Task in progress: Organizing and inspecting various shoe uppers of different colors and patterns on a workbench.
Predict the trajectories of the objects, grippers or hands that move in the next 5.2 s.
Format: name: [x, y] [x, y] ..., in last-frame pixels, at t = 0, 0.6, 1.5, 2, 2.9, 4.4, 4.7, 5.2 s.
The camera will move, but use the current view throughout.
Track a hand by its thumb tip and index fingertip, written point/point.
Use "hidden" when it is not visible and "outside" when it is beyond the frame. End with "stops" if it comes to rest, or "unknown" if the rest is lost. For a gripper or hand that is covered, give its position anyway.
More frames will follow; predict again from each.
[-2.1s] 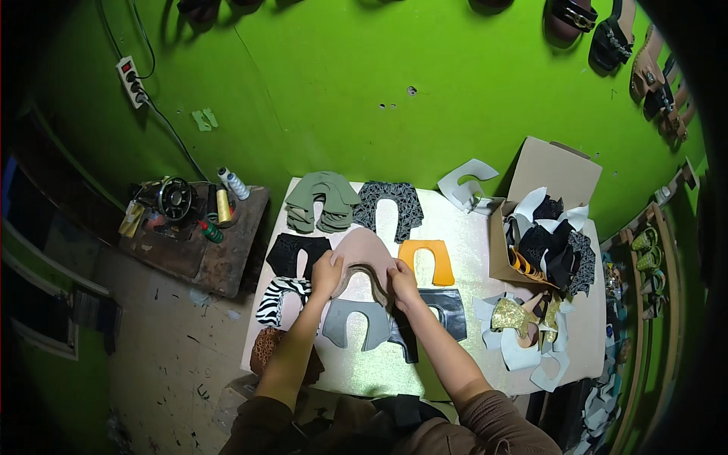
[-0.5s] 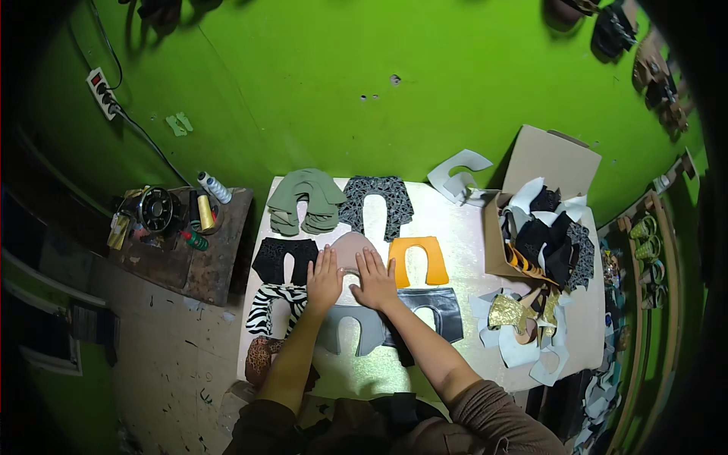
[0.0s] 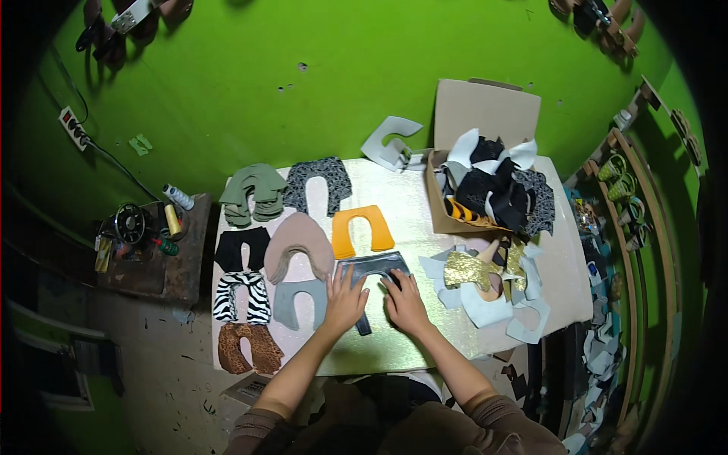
dusty pink shoe upper: [485, 309] [475, 312] [487, 296] [479, 280] [474, 306] [448, 283] [433, 292] [345, 275]
left hand: [366, 292]/[362, 277] [465, 312]/[464, 295] [474, 292]/[467, 285] [455, 284]/[456, 284] [457, 292]/[457, 291] [431, 295]/[426, 278] [422, 287]/[416, 274] [328, 285]/[330, 278]
right hand: [390, 297]/[384, 281] [479, 300]/[474, 290] [495, 307]/[492, 280] [494, 279]/[490, 271] [484, 286]/[483, 280] [453, 274]/[453, 271] [439, 273]/[438, 267] [368, 278]/[359, 277]

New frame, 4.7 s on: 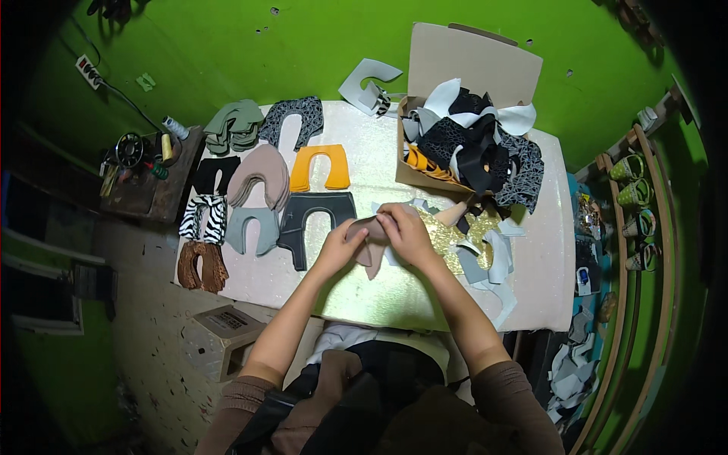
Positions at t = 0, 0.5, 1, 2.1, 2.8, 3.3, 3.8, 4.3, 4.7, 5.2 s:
dusty pink shoe upper: [370, 239] [290, 205] [260, 165] [260, 161] [260, 161] [260, 161] [260, 161] hidden hidden hidden
dusty pink shoe upper: hidden [366, 224] [366, 224] [364, 251] [357, 258] [315, 237] [266, 191] [256, 165] [266, 162] [260, 160]
left hand: [365, 232]/[363, 218] [277, 215]/[284, 209] [244, 178]/[248, 171] [337, 229]/[343, 219] [343, 258]/[347, 255] [292, 234]/[296, 232] [242, 191]/[250, 190] [235, 170]/[243, 170] [239, 163]/[252, 162] [213, 156]/[233, 146]
right hand: [382, 220]/[383, 214] [313, 213]/[308, 212] [282, 177]/[280, 171] [383, 248]/[371, 216] [395, 245]/[375, 229] [397, 217]/[373, 207] [324, 180]/[308, 169] [284, 162]/[275, 158] [291, 157]/[289, 155] [295, 159]/[303, 149]

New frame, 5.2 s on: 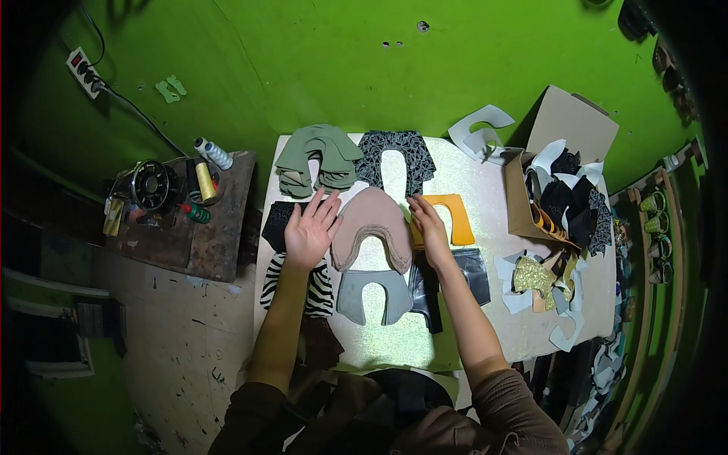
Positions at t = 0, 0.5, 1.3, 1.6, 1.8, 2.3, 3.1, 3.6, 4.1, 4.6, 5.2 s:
gold glitter shoe upper: [532, 275] [532, 275] [532, 275] [532, 273] [527, 271] [551, 284] [549, 276] [560, 279] [561, 288] [529, 311] [480, 308]
left hand: [300, 203]/[326, 190] [365, 252]/[363, 228] [494, 273]/[495, 266] [516, 287]/[513, 274] [517, 291]/[515, 272] [547, 288]/[537, 277] [532, 286]/[524, 286] [540, 290]/[532, 265] [550, 296]/[543, 279] [521, 288]/[523, 293] [459, 311]/[461, 302]
right hand: [417, 212]/[415, 197] [385, 248]/[390, 223] [523, 291]/[516, 280] [536, 289]/[543, 268] [525, 285]/[532, 261] [556, 281]/[552, 272] [558, 271]/[559, 260] [575, 274]/[574, 268] [573, 270]/[569, 262] [541, 298]/[535, 301] [499, 297]/[490, 293]

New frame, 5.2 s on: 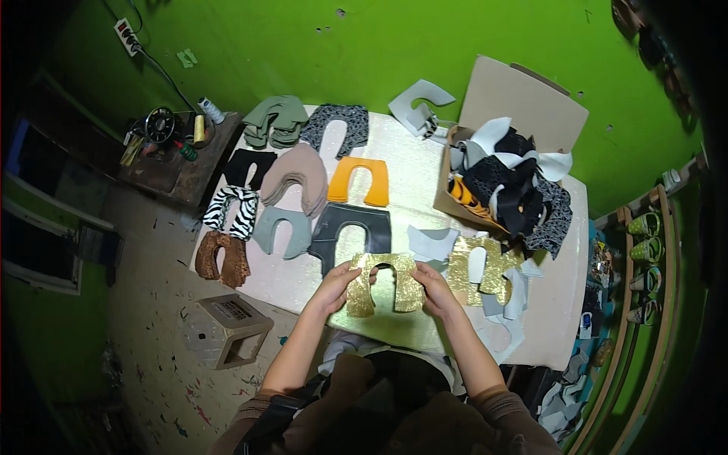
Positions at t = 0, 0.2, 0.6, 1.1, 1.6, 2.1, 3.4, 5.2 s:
gold glitter shoe upper: [384, 273] [349, 271] [332, 272] [369, 208] [396, 152] [400, 131] stops
bunch of white-backed and zebra uppers: [419, 108] [419, 108] [419, 108] [419, 108] [419, 108] [419, 108] [538, 128] [511, 152]
left hand: [360, 267]/[369, 263] [328, 265]/[337, 262] [316, 264]/[327, 261] [348, 200]/[358, 200] [379, 147]/[385, 147] [388, 136]/[385, 118] [401, 142]/[408, 128] [407, 135]/[411, 123]
right hand: [412, 270]/[405, 265] [376, 276]/[370, 268] [356, 276]/[352, 267] [396, 209]/[395, 203] [416, 157]/[419, 151] [424, 141]/[426, 135] [519, 148]/[530, 137] [461, 155]/[468, 145]

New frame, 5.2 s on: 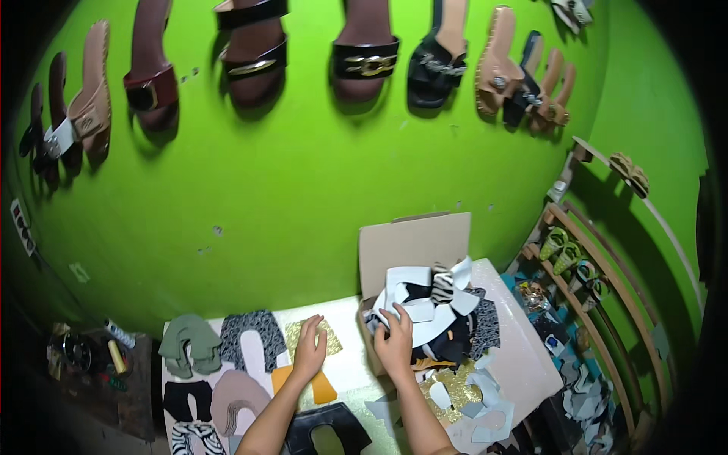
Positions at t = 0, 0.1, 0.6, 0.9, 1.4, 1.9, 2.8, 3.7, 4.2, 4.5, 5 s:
gold glitter shoe upper: [312, 333] [312, 333] [303, 330] [303, 328] [302, 318] [309, 320] stops
gold glitter shoe upper: [446, 389] [446, 389] [446, 389] [446, 389] [446, 389] [446, 389] [446, 389] [431, 385] [437, 399] [418, 418] [376, 410]
left hand: [323, 328]/[320, 313] [306, 335]/[300, 322] [296, 332]/[294, 320] [292, 327]/[294, 322] [306, 335]/[302, 320] [305, 337]/[303, 319] [325, 401]/[316, 382] [417, 388]/[404, 373] [414, 402]/[405, 401] [408, 409]/[403, 405] [361, 402]/[354, 395]
right hand: [381, 326]/[382, 313] [354, 330]/[352, 319] [317, 328]/[313, 317] [313, 321]/[309, 315] [319, 322]/[312, 309] [323, 322]/[324, 311] [340, 393]/[336, 381] [441, 374]/[439, 360] [448, 386]/[446, 382] [433, 401]/[424, 386] [395, 421]/[380, 411]

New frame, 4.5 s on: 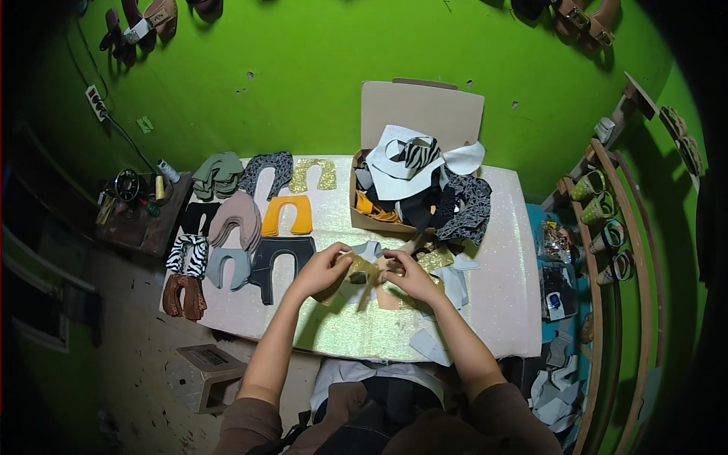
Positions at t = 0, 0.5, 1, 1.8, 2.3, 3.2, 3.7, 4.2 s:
gold glitter shoe upper: [357, 275] [316, 239] [303, 236] [317, 175] stops
gold glitter shoe upper: [436, 260] [436, 260] [436, 260] [436, 260] [436, 260] [436, 260] [436, 260] [416, 270]
left hand: [349, 257]/[349, 255] [306, 225]/[308, 221] [283, 226]/[290, 226] [303, 178]/[306, 171] [314, 193]/[313, 178] [348, 258]/[353, 247] [375, 278]/[381, 266] [389, 272]/[392, 266]
right hand: [384, 271]/[385, 254] [331, 262]/[327, 251] [330, 242]/[324, 240] [335, 182]/[339, 173] [326, 189]/[331, 176] [369, 271]/[369, 258] [411, 274]/[433, 260] [421, 261]/[424, 257]

